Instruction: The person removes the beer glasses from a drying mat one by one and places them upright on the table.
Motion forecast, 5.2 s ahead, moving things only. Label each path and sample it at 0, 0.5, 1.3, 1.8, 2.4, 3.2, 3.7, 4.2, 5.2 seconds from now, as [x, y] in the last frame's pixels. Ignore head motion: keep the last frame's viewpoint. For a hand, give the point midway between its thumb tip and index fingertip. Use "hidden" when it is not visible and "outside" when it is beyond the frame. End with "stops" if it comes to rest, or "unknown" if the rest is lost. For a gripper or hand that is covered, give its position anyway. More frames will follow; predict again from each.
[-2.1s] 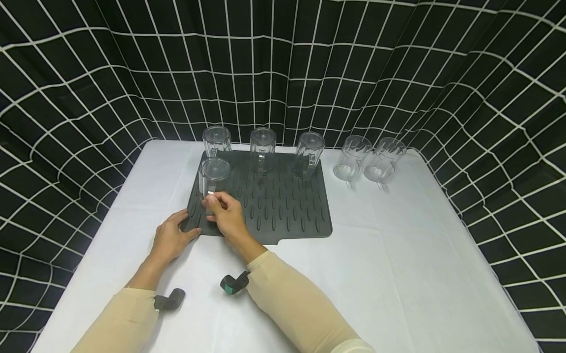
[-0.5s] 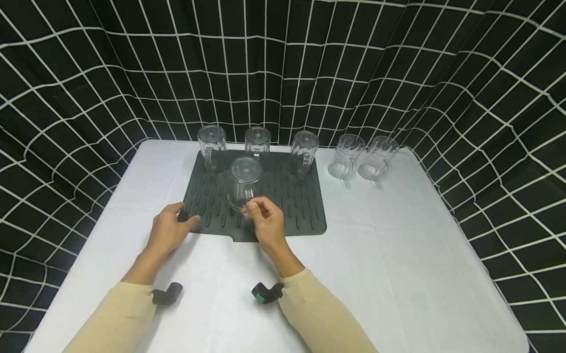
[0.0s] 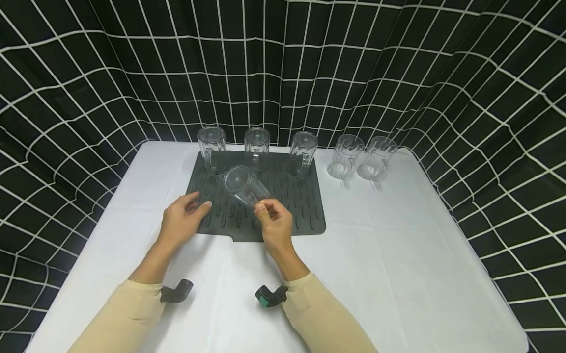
clear beer mug with handle: [249, 188] [252, 188] [255, 192] [251, 184] [251, 176] [264, 176] [293, 173] [328, 170] [420, 157]
left hand: [207, 196] [217, 189] [239, 181] [233, 181] [233, 181] [240, 188] [217, 193] [199, 202] [190, 220]
right hand: [262, 207] [260, 212] [256, 219] [276, 200] [284, 191] [288, 196] [309, 197] [342, 194] [440, 178]

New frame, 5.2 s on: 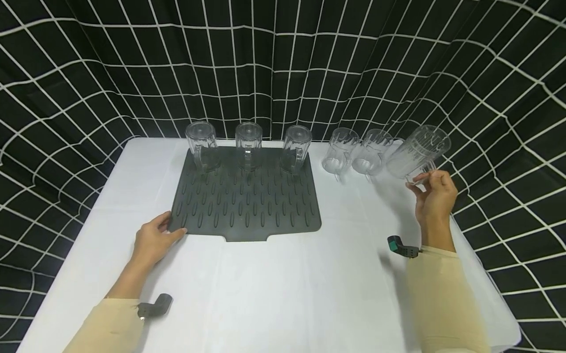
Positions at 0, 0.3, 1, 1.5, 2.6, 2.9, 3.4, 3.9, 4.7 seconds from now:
clear beer mug with handle: [417, 153] [425, 150] [407, 156] [403, 156] stops
right hand: [437, 174] [444, 167] [424, 169] [419, 167] [452, 158] [427, 156] [352, 149] [317, 153] [302, 160]

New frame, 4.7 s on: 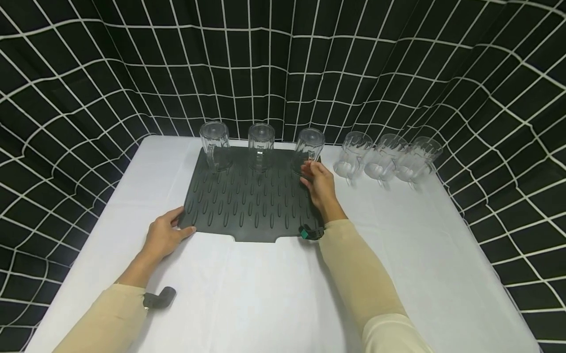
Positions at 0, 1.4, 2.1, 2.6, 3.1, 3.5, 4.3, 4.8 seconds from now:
clear beer mug with handle: [308, 152] [313, 152] [309, 160] [304, 163] [297, 169] [292, 170] [287, 164] [290, 159]
left hand: [191, 218] [191, 218] [189, 204] [220, 179] [269, 159] [282, 162] [272, 166] [272, 172]
right hand: [314, 162] [330, 172] [327, 179] [322, 185] [311, 194] [305, 199] [326, 181] [328, 179]

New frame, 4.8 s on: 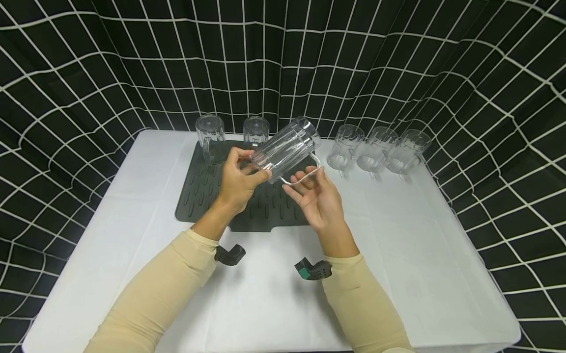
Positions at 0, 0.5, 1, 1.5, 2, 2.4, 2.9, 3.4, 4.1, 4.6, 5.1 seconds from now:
clear beer mug with handle: [284, 150] [290, 152] [315, 153] [347, 152] [365, 158] [365, 168] [360, 176] [356, 179] stops
left hand: [266, 163] [271, 165] [240, 168] [203, 174] [189, 185] [189, 193] [191, 204] stops
right hand: [320, 168] [321, 173] [335, 179] [365, 179] [379, 182] [379, 188] [376, 193] [370, 196] [368, 197] [369, 196] [399, 184]

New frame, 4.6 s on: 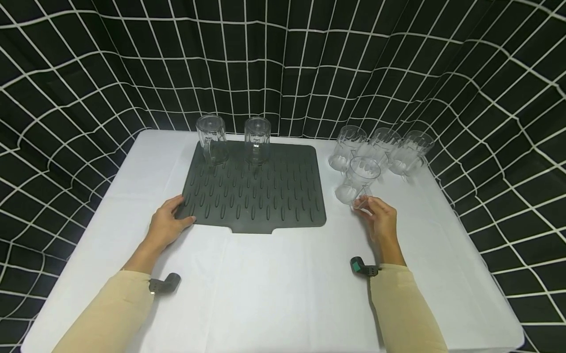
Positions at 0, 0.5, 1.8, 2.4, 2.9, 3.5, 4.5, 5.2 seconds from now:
clear beer mug with handle: [257, 140] [257, 140] [257, 140] [257, 140] [256, 146] [270, 150] [282, 158] [276, 165]
right hand: [372, 198] [402, 186] [285, 144] [262, 151] [267, 158] [283, 165] [298, 181] [288, 189]

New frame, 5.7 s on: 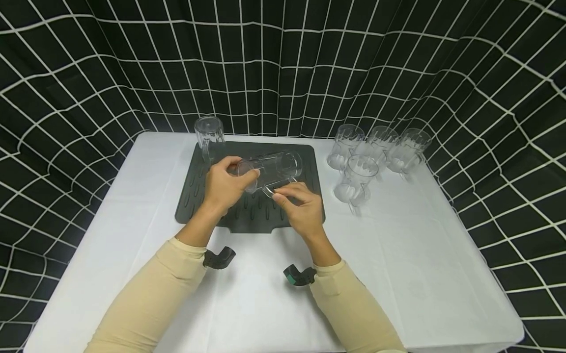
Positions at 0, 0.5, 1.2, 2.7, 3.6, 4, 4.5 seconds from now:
clear beer mug with handle: [269, 171] [267, 163] [270, 158] [338, 159] [413, 161] [406, 169] [396, 180]
left hand: [255, 164] [248, 164] [250, 168] [189, 195] [189, 208] [191, 208] unknown
right hand: [281, 195] [304, 175] [305, 174] [372, 183] [443, 187] [435, 189] [423, 193]

